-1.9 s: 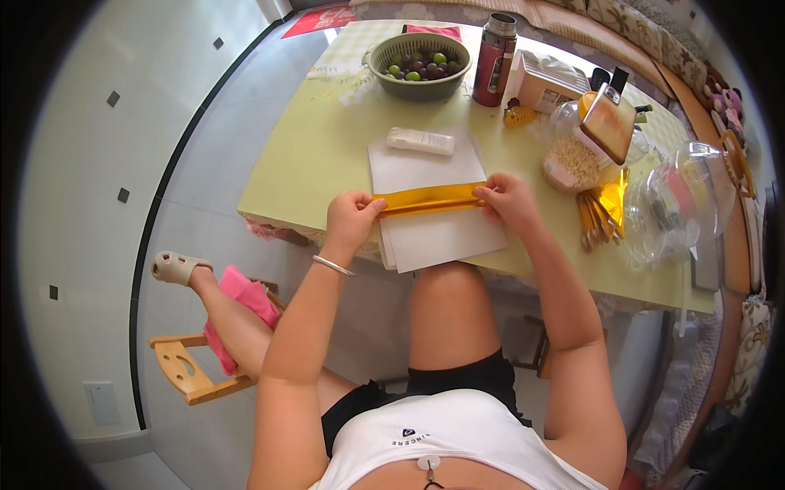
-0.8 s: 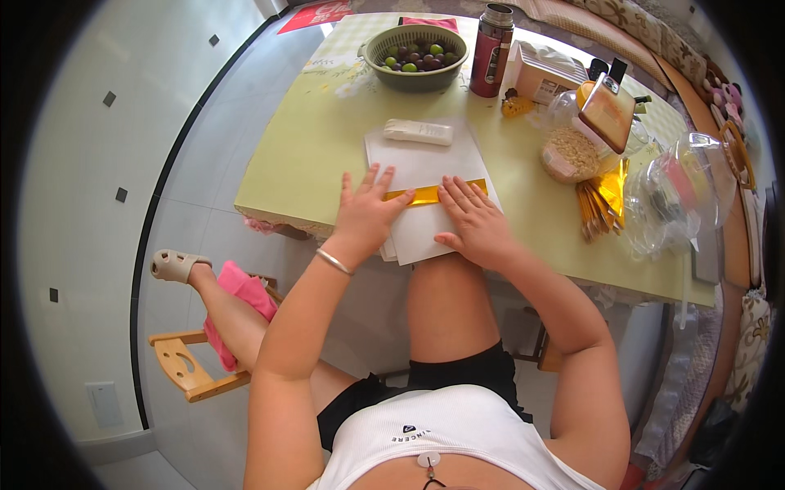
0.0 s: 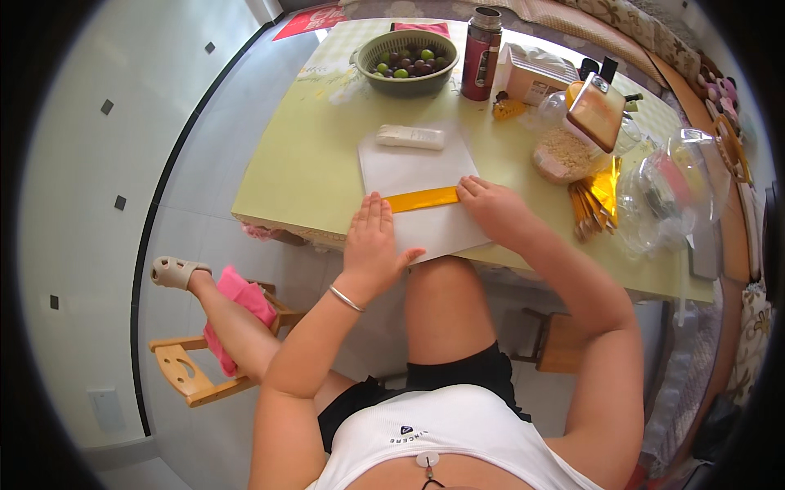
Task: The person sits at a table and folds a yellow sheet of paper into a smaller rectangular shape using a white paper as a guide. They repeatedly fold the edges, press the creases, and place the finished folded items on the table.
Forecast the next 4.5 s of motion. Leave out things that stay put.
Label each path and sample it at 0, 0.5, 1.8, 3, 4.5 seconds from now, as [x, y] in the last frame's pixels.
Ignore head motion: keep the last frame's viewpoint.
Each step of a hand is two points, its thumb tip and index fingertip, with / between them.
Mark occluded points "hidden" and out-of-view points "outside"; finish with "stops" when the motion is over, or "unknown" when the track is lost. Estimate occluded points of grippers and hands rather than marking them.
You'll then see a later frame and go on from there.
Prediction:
gold foil paper, folded: [423, 198] [438, 187] [419, 190] [424, 203] [411, 202]
left hand: [421, 246]/[383, 203] [417, 194]/[418, 196] [410, 247]/[408, 239] [448, 251]/[426, 199] [435, 221]/[426, 226]
right hand: [474, 205]/[464, 186] [457, 194]/[461, 191] [454, 240]/[456, 238] [455, 187]/[464, 186] [450, 209]/[455, 197]

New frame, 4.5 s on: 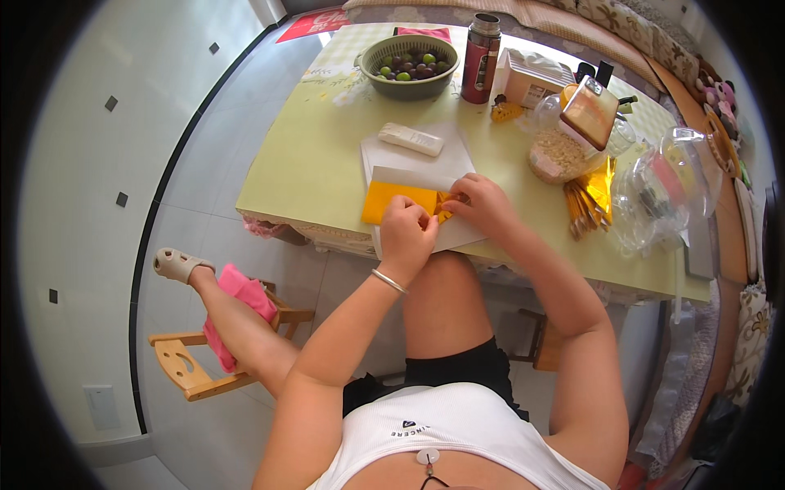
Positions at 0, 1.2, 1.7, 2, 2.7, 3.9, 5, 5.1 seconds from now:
gold foil paper, folded: [411, 201] [413, 204] [420, 222] [424, 215] [424, 212] [428, 220] stops
left hand: [434, 219]/[425, 224] [401, 230]/[401, 220] [390, 244]/[397, 238] [399, 217]/[399, 213] [402, 213]/[397, 206] [409, 214]/[401, 194] [418, 266]/[416, 227] [406, 258]/[402, 224]
right hand: [448, 208]/[453, 197] [436, 268]/[421, 224] [453, 250]/[444, 237] [424, 237]/[438, 235] [420, 230]/[413, 215] [448, 199]/[434, 170] [446, 237]/[439, 191] [449, 239]/[441, 192]

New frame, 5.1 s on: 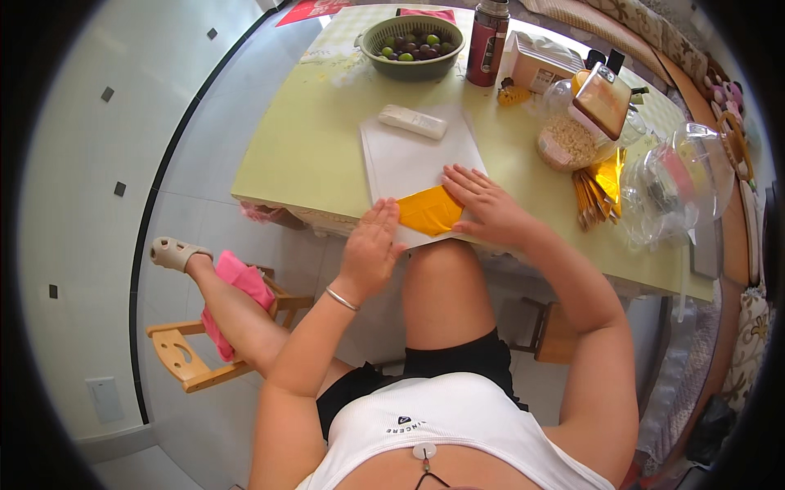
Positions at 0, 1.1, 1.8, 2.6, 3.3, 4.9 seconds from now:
gold foil paper, folded: [429, 209] [363, 233] [313, 306] [332, 317] [403, 268] [600, 171]
left hand: [408, 244]/[404, 209] [317, 258]/[318, 251] [285, 334]/[275, 321] [307, 341]/[305, 336] [398, 291]/[396, 286] [427, 295]/[429, 285]
right hand: [452, 226]/[445, 176] [419, 234]/[411, 221] [363, 298]/[358, 288] [371, 304]/[372, 304] [429, 277]/[425, 262] [594, 177]/[600, 172]

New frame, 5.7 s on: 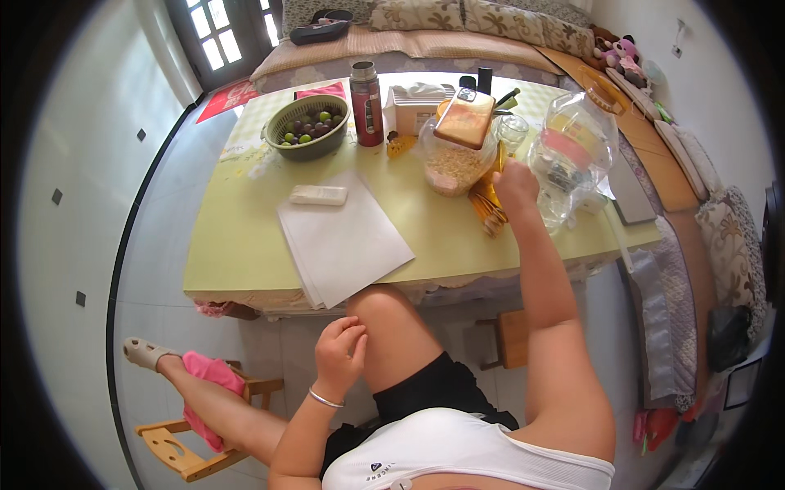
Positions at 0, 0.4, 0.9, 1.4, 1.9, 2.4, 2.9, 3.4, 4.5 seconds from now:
gold foil paper, folded: [499, 165] [492, 219] [292, 323] [255, 350] [273, 349] [286, 374] [287, 353] [357, 250] [352, 256]
left hand: [363, 336]/[362, 328] [364, 337]/[356, 314] [290, 337]/[287, 322] [256, 361]/[252, 347] [245, 367]/[238, 353] [256, 388]/[253, 380] [256, 372]/[257, 361] [329, 258]/[332, 237] [342, 283]/[325, 255]
right hand: [495, 172]/[507, 174] [503, 227]/[508, 224] [349, 296]/[348, 299] [267, 328]/[256, 307] [289, 321]/[281, 311] [300, 339]/[285, 338] [312, 321]/[288, 312] [377, 229]/[367, 221] [384, 260]/[371, 232]

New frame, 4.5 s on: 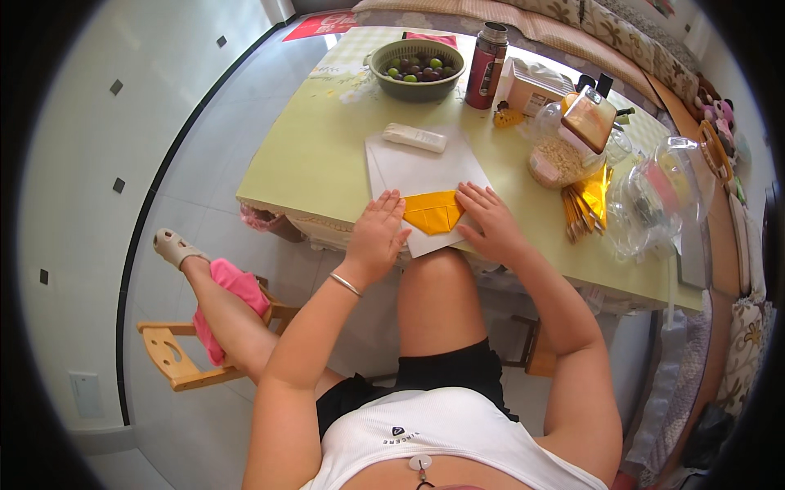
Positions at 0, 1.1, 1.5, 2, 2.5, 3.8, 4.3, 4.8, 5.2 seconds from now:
gold foil paper, folded: [432, 211] [425, 216] [416, 231] [424, 244] [483, 236] [586, 195] [593, 186] stops
left hand: [413, 234]/[404, 200] [379, 228]/[377, 224] [365, 237]/[367, 227] [372, 249]/[373, 243] [419, 247]/[420, 242] [467, 298]/[473, 283] [470, 301]/[475, 288] stops
right hand: [462, 226]/[458, 193] [470, 222]/[472, 216] [472, 228]/[465, 223] [474, 241]/[472, 243] [520, 238]/[516, 236] [602, 163]/[617, 141] [588, 204]/[594, 189] [583, 204]/[588, 194] [575, 203]/[584, 211]

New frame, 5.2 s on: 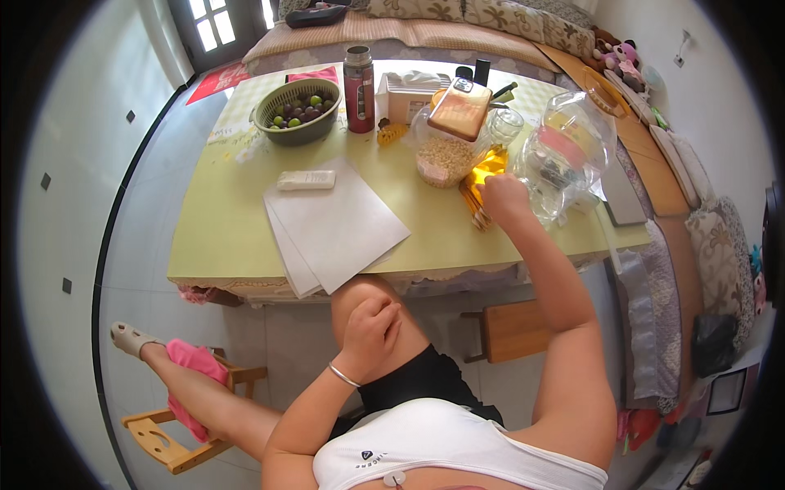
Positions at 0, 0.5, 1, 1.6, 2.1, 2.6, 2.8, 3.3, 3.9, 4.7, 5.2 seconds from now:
gold foil sheet with white back: [343, 225] [343, 225] [343, 225] [343, 225] [343, 225] [326, 226] [329, 226] [323, 225] [329, 238] [319, 209] [323, 216]
stack of white sheets: [335, 229] [335, 229] [335, 229] [335, 229] [335, 229] [319, 228] [319, 227] [309, 225] stops
left hand: [397, 321]/[399, 308] [397, 321]/[398, 309] [397, 322]/[399, 310] [398, 322]/[399, 310] [352, 292]/[344, 271] [338, 284]/[335, 267] [335, 283]/[334, 268] [302, 282]/[302, 278] [292, 243]/[292, 241] [287, 240]/[275, 221] [289, 241]/[285, 232]
right hand: [478, 192]/[490, 196] [469, 193]/[490, 187] [474, 195]/[491, 186] [473, 189]/[495, 183] [442, 207]/[454, 206] [346, 211]/[345, 190] [327, 191]/[323, 172] [338, 193]/[328, 181] [368, 214]/[364, 214] [363, 192]/[365, 187] [373, 207]/[363, 203]

